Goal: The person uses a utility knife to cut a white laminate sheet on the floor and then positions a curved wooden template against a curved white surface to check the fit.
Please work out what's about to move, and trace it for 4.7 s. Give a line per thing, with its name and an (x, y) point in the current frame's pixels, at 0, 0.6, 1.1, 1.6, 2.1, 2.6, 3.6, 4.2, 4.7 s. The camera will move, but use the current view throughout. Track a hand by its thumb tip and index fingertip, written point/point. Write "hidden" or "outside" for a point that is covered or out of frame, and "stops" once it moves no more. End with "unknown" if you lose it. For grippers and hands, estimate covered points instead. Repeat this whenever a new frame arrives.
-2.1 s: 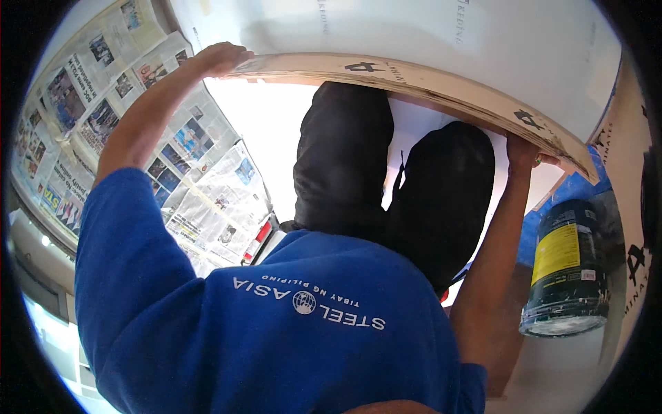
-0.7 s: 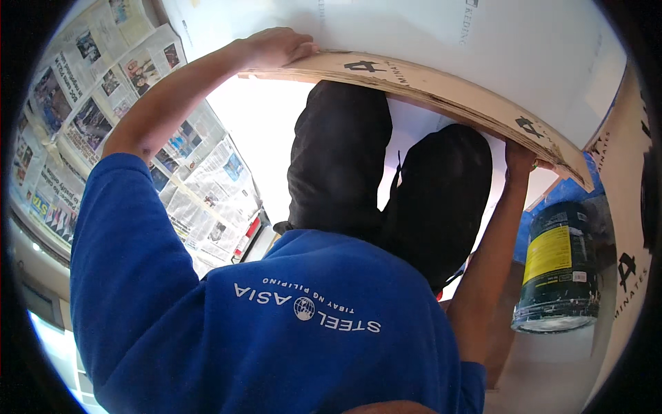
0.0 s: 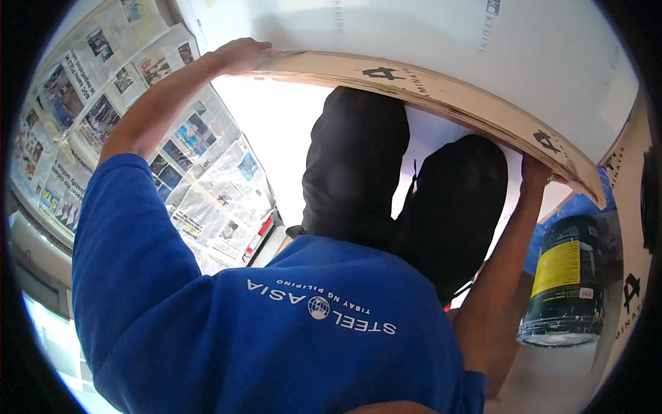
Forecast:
utility knife: (281, 52) (239, 55) (318, 52) (283, 52) (247, 52) (311, 52) hidden (422, 65) hidden
left hand: (276, 54)/(268, 54) (236, 55)/(227, 57) (313, 50)/(300, 49) (280, 54)/(272, 54) (243, 52)/(236, 55) (304, 50)/(294, 51) (264, 47)/(256, 51) (418, 63)/(398, 56) (396, 62)/(375, 57)
right hand: (527, 142)/(537, 133) (527, 138)/(535, 132) (527, 138)/(534, 131) (529, 141)/(535, 134) (525, 139)/(532, 131) (527, 142)/(534, 135) (524, 142)/(534, 134) (517, 133)/(525, 124) (514, 133)/(525, 122)

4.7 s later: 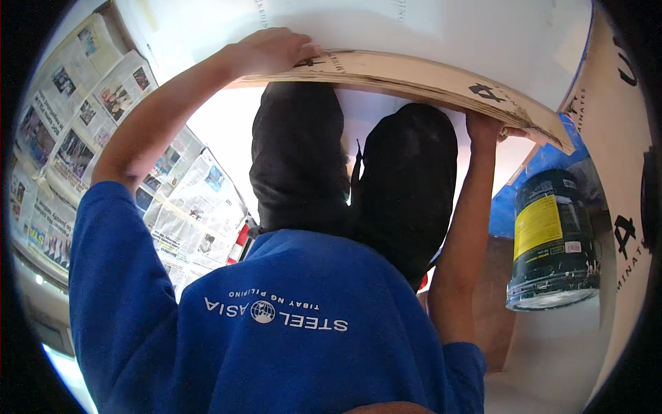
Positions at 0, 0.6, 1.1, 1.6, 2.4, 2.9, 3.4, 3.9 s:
utility knife: hidden hidden (385, 53) (429, 61) (493, 80) (516, 90) (537, 101) (556, 112)
left hand: (320, 49)/(304, 49) (260, 55)/(260, 51) (379, 51)/(354, 49) (291, 55)/(278, 52) (490, 76)/(455, 69) (398, 56)/(365, 53) (309, 50)/(304, 49) (533, 101)/(556, 105)
right hand: (463, 98)/(474, 85) (462, 95)/(475, 85) (461, 93)/(473, 83) (462, 93)/(476, 84) (452, 89)/(470, 78) (454, 91)/(470, 79) (457, 92)/(476, 82) (450, 83)/(481, 71)

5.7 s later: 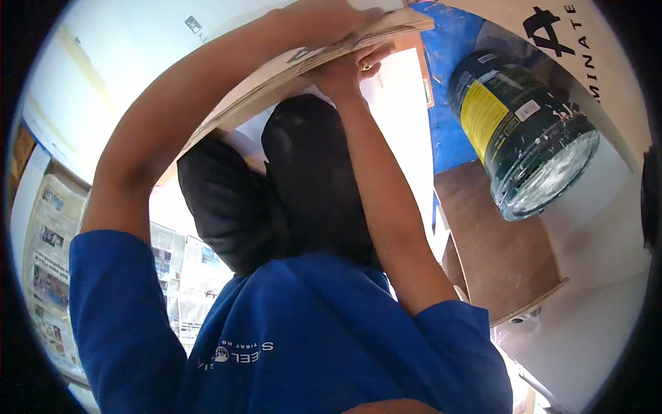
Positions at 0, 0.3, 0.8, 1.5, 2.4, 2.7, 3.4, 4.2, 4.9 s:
utility knife: hidden (360, 21) (281, 54) (386, 10) (344, 28) (294, 47) (311, 20) hidden hidden
left hand: (369, 26)/(352, 26) (327, 50)/(356, 19) (242, 81)/(272, 59) (360, 29)/(378, 8) (314, 61)/(337, 31) (260, 77)/(284, 49) (267, 55)/(296, 20) (376, 26)/(370, 18) (197, 120)/(224, 79)
right hand: (306, 67)/(323, 37) (307, 63)/(324, 32) (310, 61)/(328, 44) (301, 67)/(323, 31) (307, 60)/(330, 30) (310, 64)/(329, 41) (317, 63)/(343, 37) (304, 65)/(317, 39) (309, 66)/(331, 33)

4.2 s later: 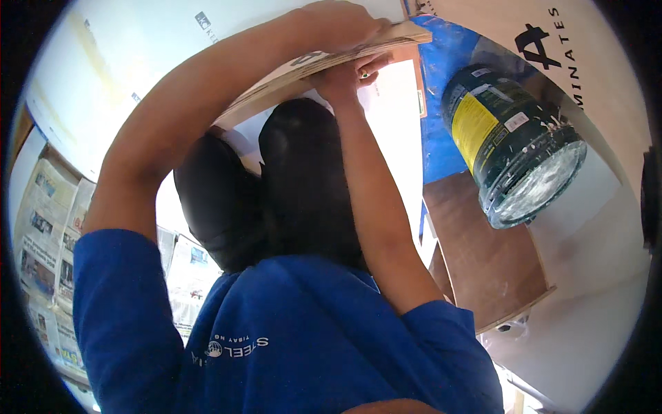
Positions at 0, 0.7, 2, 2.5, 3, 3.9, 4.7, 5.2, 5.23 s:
left hand: (379, 37)/(373, 30) (200, 113)/(230, 75) (175, 138)/(195, 107) (381, 31)/(401, 17) (397, 28)/(379, 30) (165, 138)/(189, 109) (374, 34)/(392, 22) (322, 51)/(348, 32) (309, 57)/(335, 37)
right hand: (305, 70)/(320, 46) (310, 72)/(333, 41) (302, 72)/(320, 50) (308, 68)/(328, 42) (310, 69)/(328, 43) (306, 70)/(326, 45) (308, 69)/(326, 48) (312, 68)/(336, 39) (312, 68)/(336, 41)

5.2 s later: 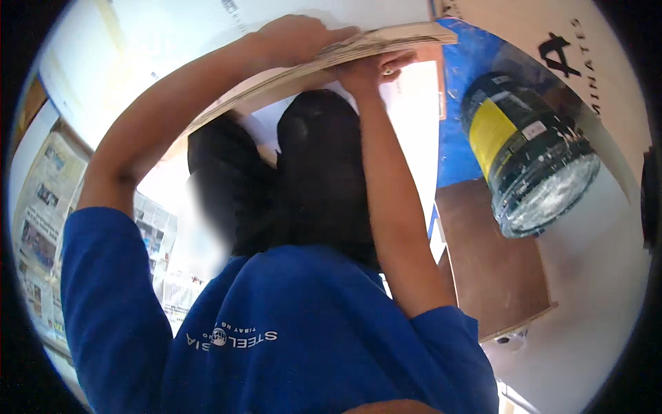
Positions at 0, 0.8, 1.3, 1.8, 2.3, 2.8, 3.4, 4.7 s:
utility knife: hidden hidden (178, 115) (411, 9) (318, 37) (246, 75) (362, 9) (331, 33)
left hand: (333, 48)/(360, 31) (177, 124)/(200, 101) (154, 141)/(172, 117) (376, 25)/(405, 4) (393, 34)/(411, 23) (213, 98)/(233, 76) (316, 39)/(346, 5) (280, 62)/(314, 28)

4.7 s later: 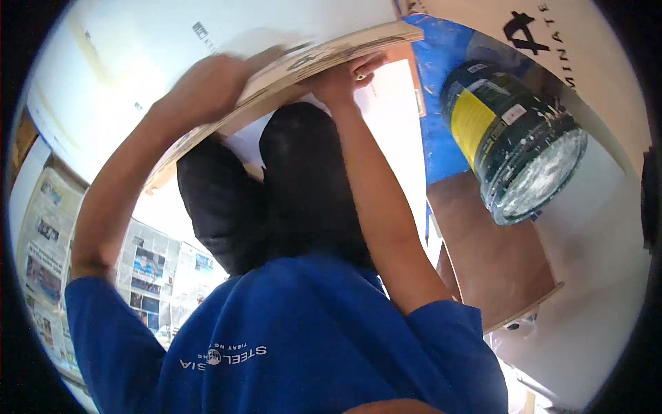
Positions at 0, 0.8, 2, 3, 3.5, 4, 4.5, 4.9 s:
utility knife: (296, 48) hidden hidden (296, 56) (273, 67) (252, 78) (168, 144) (172, 104)
left hand: (251, 84)/(279, 46) (321, 55)/(345, 36) (383, 29)/(379, 17) (264, 81)/(289, 57) (162, 155)/(180, 128) (215, 107)/(243, 81) (145, 168)/(159, 147) (171, 140)/(173, 128)
right hand: (307, 72)/(337, 46) (299, 73)/(326, 39) (299, 71)/(324, 43) (299, 76)/(329, 44) (299, 76)/(318, 52) (307, 74)/(322, 49) (317, 70)/(327, 50) (319, 75)/(345, 45)

